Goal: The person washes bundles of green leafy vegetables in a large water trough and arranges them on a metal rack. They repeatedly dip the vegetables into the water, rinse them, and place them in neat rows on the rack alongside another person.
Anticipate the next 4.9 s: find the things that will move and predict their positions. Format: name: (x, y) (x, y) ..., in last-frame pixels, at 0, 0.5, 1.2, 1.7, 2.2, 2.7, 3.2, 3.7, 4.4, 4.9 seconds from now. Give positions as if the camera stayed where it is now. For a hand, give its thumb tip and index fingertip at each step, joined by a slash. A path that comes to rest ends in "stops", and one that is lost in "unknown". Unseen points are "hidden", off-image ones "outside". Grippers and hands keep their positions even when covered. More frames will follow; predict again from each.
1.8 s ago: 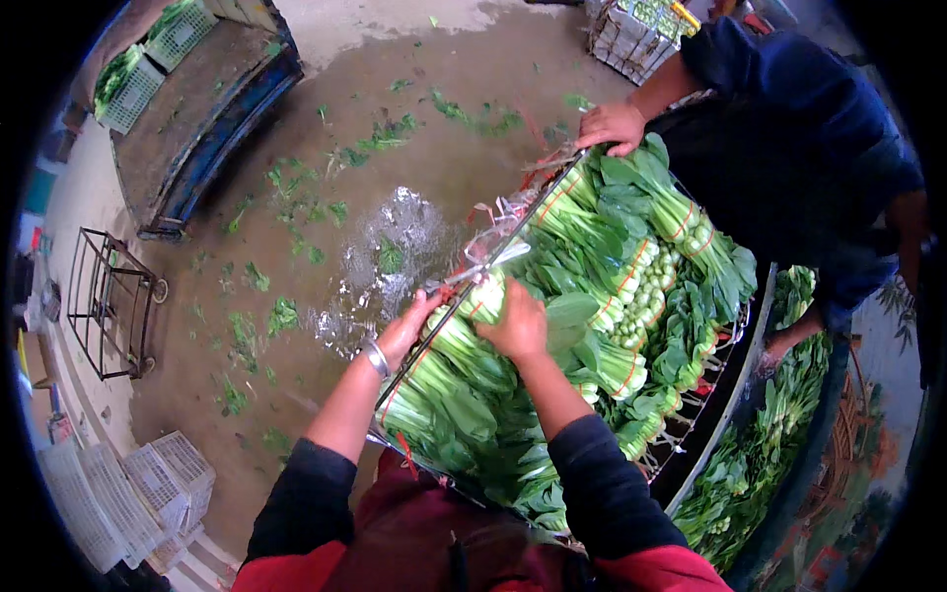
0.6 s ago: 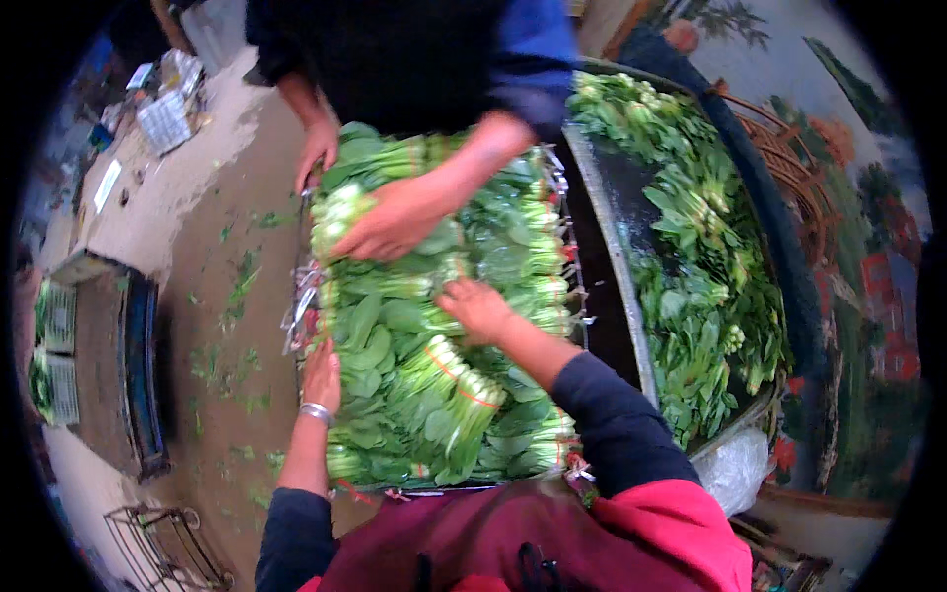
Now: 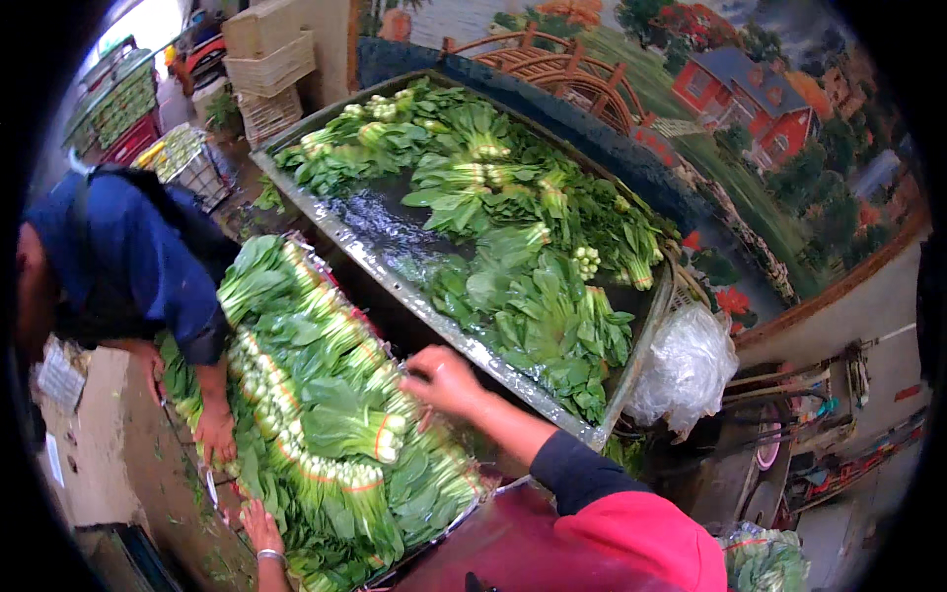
banded bok choy bundle: (584, 263) (578, 264) (589, 260) (319, 454) (304, 437) (245, 467) (250, 477) (253, 490) (262, 492) (250, 492)
right hand: (404, 387)/(409, 366) (571, 252)/(596, 268) (602, 276)/(589, 237) (362, 454)/(304, 429) (345, 436)/(306, 398) (260, 482)/(243, 452) (261, 486)/(239, 458) (260, 502)/(245, 475) (268, 506)/(252, 479) (300, 518)/(265, 498)

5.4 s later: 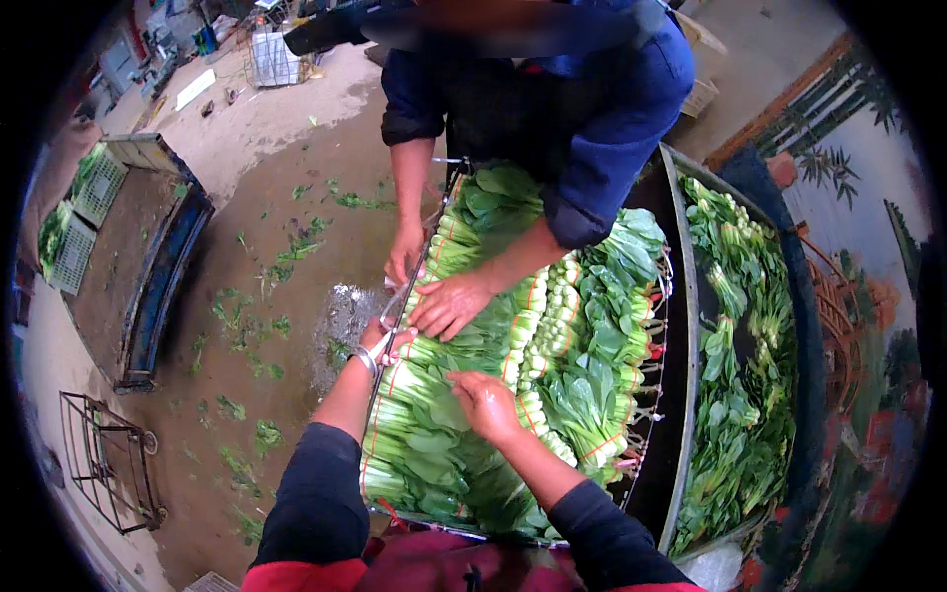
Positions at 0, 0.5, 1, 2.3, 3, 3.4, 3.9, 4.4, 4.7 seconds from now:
banded bok choy bundle: (507, 435) (507, 435) (507, 435) (496, 473) (447, 490) (450, 492) (470, 512) stops
banded bok choy bundle: (534, 465) (534, 465) (534, 465) (599, 516) (513, 508) (503, 501) (525, 519) stops
banded bok choy bundle: (592, 422) (592, 422) (592, 422) (592, 422) (592, 422) (592, 422) (581, 429) (605, 403) (593, 408)
banded bok choy bundle: hidden hidden hidden hidden hidden hidden (694, 522) (657, 514) (694, 515)
left hand: (412, 330)/(398, 326) (432, 383)/(414, 342) (423, 397)/(408, 353) (479, 497)/(531, 452) (465, 518)/(477, 471) (457, 510)/(469, 477) (550, 447)/(604, 416) (594, 434)/(606, 372) (533, 414)/(621, 358)
right hand: (455, 392)/(448, 379) (451, 397)/(453, 387) (479, 402)/(484, 396) (594, 539)/(601, 511) (490, 528)/(491, 481) (474, 524)/(479, 482) (638, 510)/(645, 500) (686, 505)/(664, 507) (694, 515)/(701, 516)

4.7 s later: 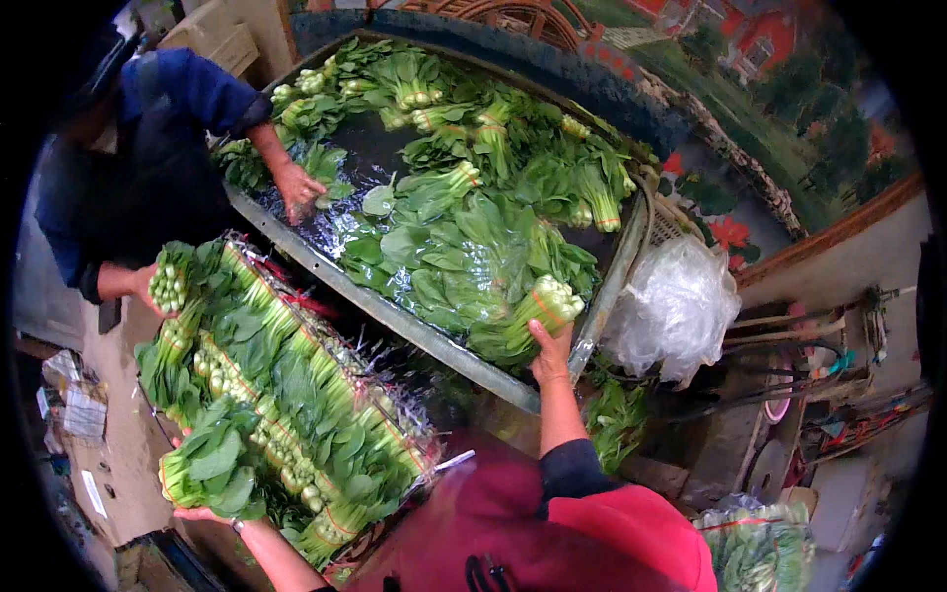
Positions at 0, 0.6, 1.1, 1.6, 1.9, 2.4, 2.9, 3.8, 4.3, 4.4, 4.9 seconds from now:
banded bok choy bundle: (207, 466) (279, 517) (293, 509) stops
banded bok choy bundle: (539, 314) (329, 468) (339, 460) (345, 474) stops
banded bok choy bundle: hidden hidden hidden (550, 265) (571, 239) (536, 255) (449, 259) (397, 363) (371, 368) (373, 370) (342, 445)
left hand: (176, 517)/(176, 437) (316, 517)/(285, 476) (325, 482)/(309, 466) (310, 492)/(302, 476) (301, 489)/(285, 468) (358, 442)/(354, 418) (481, 317)/(441, 228) (400, 377)/(413, 316) (375, 374)/(377, 331) (374, 380)/(376, 343) (354, 461)/(330, 428)
right hand: (529, 322)/(557, 299) (351, 481)/(304, 452) (321, 482)/(319, 451) (316, 486)/(306, 464) (545, 215)/(569, 203) (521, 258)/(546, 246) (440, 307)/(469, 221) (389, 364)/(359, 316) (379, 338)/(386, 316) (382, 347)/(388, 328) (452, 199)/(447, 193)

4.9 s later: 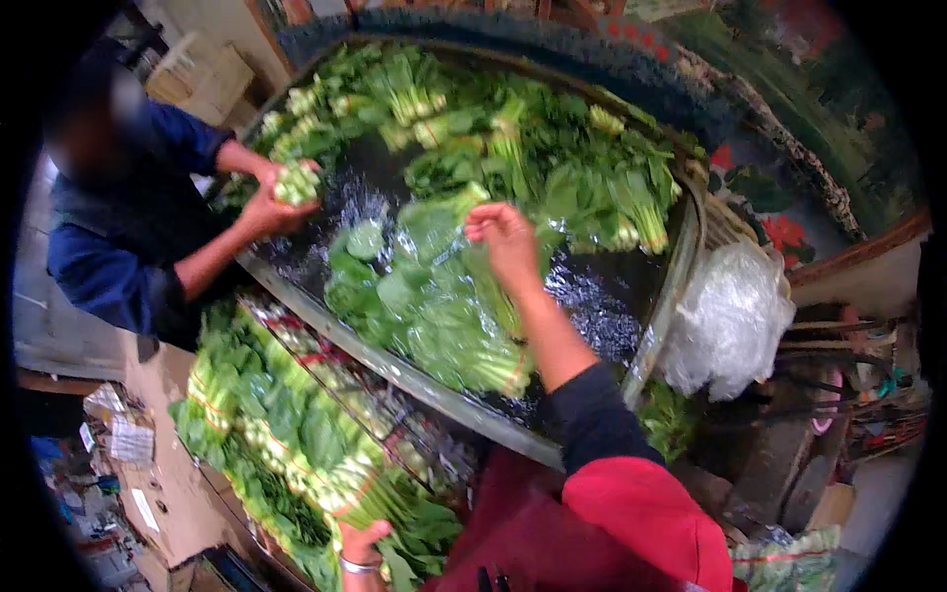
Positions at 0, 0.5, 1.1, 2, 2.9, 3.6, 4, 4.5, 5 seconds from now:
banded bok choy bundle: (377, 500) (379, 501) (277, 544) (311, 516) (321, 520) stops
banded bok choy bundle: (481, 360) (501, 359) (462, 424) (352, 475) (373, 483) stops
banded bok choy bundle: hidden (529, 285) (529, 285) (529, 285) (531, 291) (547, 404) (438, 494) (401, 533) (372, 510)
banded bok choy bundle: hidden hidden hidden hidden (590, 230) (590, 230) (548, 218) (567, 283) (405, 496)
left hand: (387, 524)/(365, 482) (397, 525)/(368, 477) (307, 545)/(253, 513) (331, 507)/(316, 486) (339, 514)/(323, 493) (538, 420)/(543, 353) (479, 509)/(437, 457) (446, 546)/(383, 503) (414, 527)/(353, 484)
right hand: (487, 224)/(480, 219) (524, 353)/(525, 359) (528, 404)/(470, 355) (334, 492)/(329, 467) (510, 338)/(547, 313) (544, 359)/(530, 418) (548, 257)/(542, 252) (564, 296)/(540, 279) (459, 503)/(411, 419)

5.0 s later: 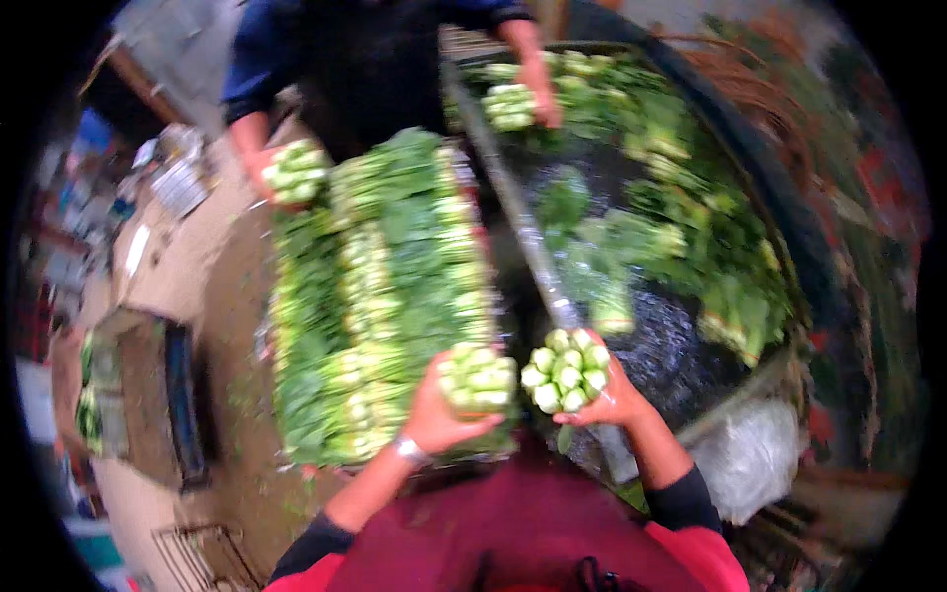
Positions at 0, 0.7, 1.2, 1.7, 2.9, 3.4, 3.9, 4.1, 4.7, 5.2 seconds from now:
banded bok choy bundle: (476, 382) (334, 324) (342, 331) hidden hidden hidden hidden hidden hidden hidden
banded bok choy bundle: (565, 373) (393, 312) (404, 326) hidden hidden hidden hidden hidden hidden hidden
banded bok choy bundle: (777, 265) (777, 265) (777, 265) (777, 265) (769, 264) (777, 257) (764, 272) (730, 293) (661, 356) (640, 370)
banded bok choy bundle: hidden hidden hidden hidden (787, 316) (787, 316) (787, 316) (787, 316) (765, 314) (764, 331)
left hand: (494, 422)/(463, 352) (359, 345)/(367, 308) (391, 350)/(384, 319) (350, 327)/(344, 303) (484, 402)/(484, 378) (594, 345)/(599, 318) (718, 314)/(711, 245) (682, 345)/(678, 288) (635, 409)/(630, 344) (626, 417)/(601, 355)
right hand: (557, 420)/(568, 331) (399, 340)/(395, 296) (399, 337)/(408, 321) (557, 323)/(571, 298) (754, 255)/(767, 281) (755, 249)/(768, 269) (717, 297)/(739, 250) (694, 327)/(698, 272) (749, 334)/(777, 330) (770, 317)/(759, 330)

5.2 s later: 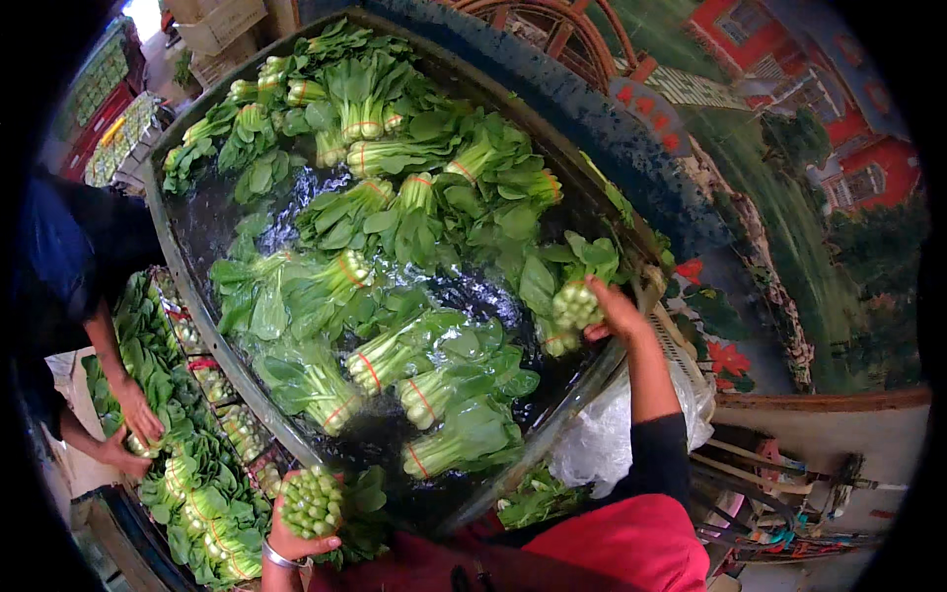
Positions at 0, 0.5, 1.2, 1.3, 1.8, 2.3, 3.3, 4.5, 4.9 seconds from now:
banded bok choy bundle: (320, 505) (247, 536) (206, 533) (174, 541) (104, 496) (128, 483) hidden hidden hidden
banded bok choy bundle: (580, 300) (509, 303) (291, 484) (246, 491) (145, 454) (181, 443) hidden hidden hidden
banded bok choy bundle: hidden hidden hidden hidden hidden hidden (309, 392) (305, 436) (202, 541)
left hand: (339, 544)/(308, 472) (339, 561)/(305, 492) (296, 505)/(248, 447) (253, 515)/(205, 460) (152, 467)/(133, 449) (179, 462)/(172, 444) (164, 429)/(150, 404) (273, 523)/(241, 492) (242, 550)/(204, 451)
right hand: (585, 278)/(581, 291) (499, 304)/(477, 289) (330, 505)/(302, 415) (287, 523)/(262, 438) (172, 439)/(146, 431) (194, 434)/(187, 424) (164, 435)/(150, 404) (315, 438)/(311, 405) (230, 548)/(171, 524)

